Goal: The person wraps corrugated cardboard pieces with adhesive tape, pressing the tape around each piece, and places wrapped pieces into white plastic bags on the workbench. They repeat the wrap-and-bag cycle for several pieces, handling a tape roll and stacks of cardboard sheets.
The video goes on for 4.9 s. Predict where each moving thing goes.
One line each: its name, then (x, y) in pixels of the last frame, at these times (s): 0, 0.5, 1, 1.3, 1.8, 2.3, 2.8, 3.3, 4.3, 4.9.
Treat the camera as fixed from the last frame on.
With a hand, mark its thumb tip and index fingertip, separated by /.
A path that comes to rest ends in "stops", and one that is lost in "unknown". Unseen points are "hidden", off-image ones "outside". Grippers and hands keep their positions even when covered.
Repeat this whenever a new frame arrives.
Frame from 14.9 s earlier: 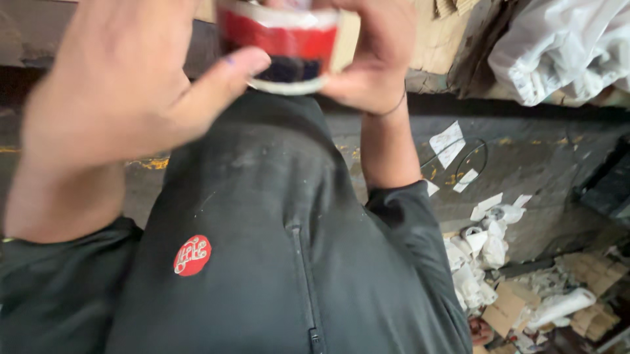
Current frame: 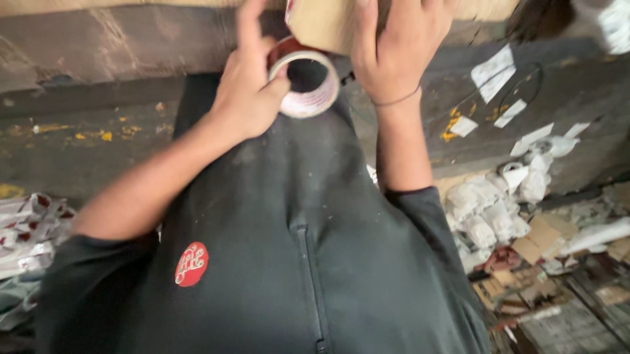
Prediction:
roll of red printed tape: (303, 81) (323, 12) outside outside (441, 3) (404, 16) (403, 2) outside (403, 55) outside
bagged curved pipe with taped cardboard cap: (323, 22) (330, 6) (351, 5) outside outside outside hidden hidden hidden hidden
right hand: (364, 3)/outside outside outside outside outside outside outside outside (450, 36)/(453, 40) (609, 30)/outside

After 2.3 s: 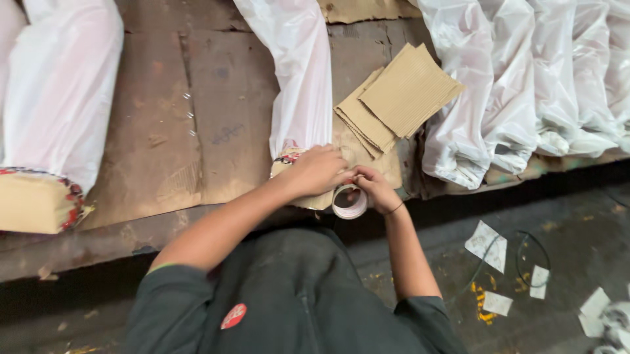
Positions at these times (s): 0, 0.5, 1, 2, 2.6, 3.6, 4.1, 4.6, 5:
roll of red printed tape: (349, 201) (349, 195) (340, 195) (360, 223) (375, 168) (369, 160) stops
bagged curved pipe with taped cardboard cap: (301, 88) (309, 85) (309, 85) (309, 85) (309, 85) (309, 85) (309, 85) (309, 85) (300, 60)
left hand: (346, 177)/(338, 168) (342, 177)/(339, 171) (345, 176)/(342, 169) (343, 176)/(343, 172) (388, 290)/(417, 225) unknown
right hand: (353, 177)/(349, 178) (352, 177)/(356, 176) (349, 178)/(353, 178) (373, 202)/(378, 204) (397, 167)/(406, 159) (417, 290)/(467, 270) unknown

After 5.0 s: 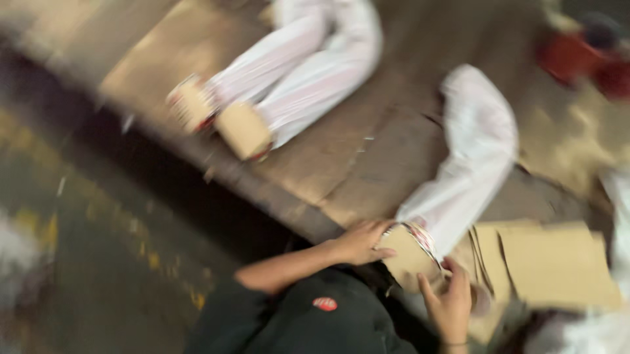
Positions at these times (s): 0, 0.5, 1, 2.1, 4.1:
bagged curved pipe with taped cardboard cap: (471, 177) (460, 172) (454, 177) (380, 141) (329, 181)
left hand: (395, 255)/(396, 220) (401, 251)/(402, 214) (411, 246)/(421, 221) (315, 220)/(333, 202) unknown
right hand: (421, 276)/(445, 258) (424, 247)/(438, 234) (408, 276)/(429, 271) (357, 238)/(371, 217) outside

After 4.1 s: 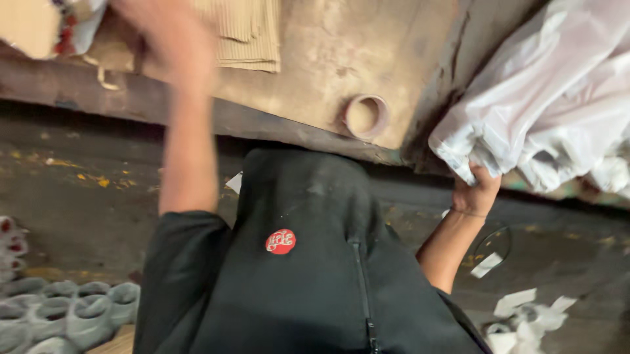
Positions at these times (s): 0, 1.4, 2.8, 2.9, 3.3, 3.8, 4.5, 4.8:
roll of red printed tape: (365, 116) (279, 19) (274, 34) stops
curved pipe in white plastic bag: (512, 84) outside (403, 61) (403, 61) hidden hidden (413, 75) (423, 65)
single corrugated cardboard sheet: (394, 8) (394, 8) (382, 115) (375, 121) (368, 136) (352, 141) (374, 131) (380, 136)
right hand: (474, 166)/(488, 137) (403, 75)/(402, 66) (407, 130)/(426, 101) (391, 145)/(418, 116) (370, 154)/(421, 135) (350, 167)/(384, 122) (351, 152)/(395, 120) (350, 162)/(395, 126)

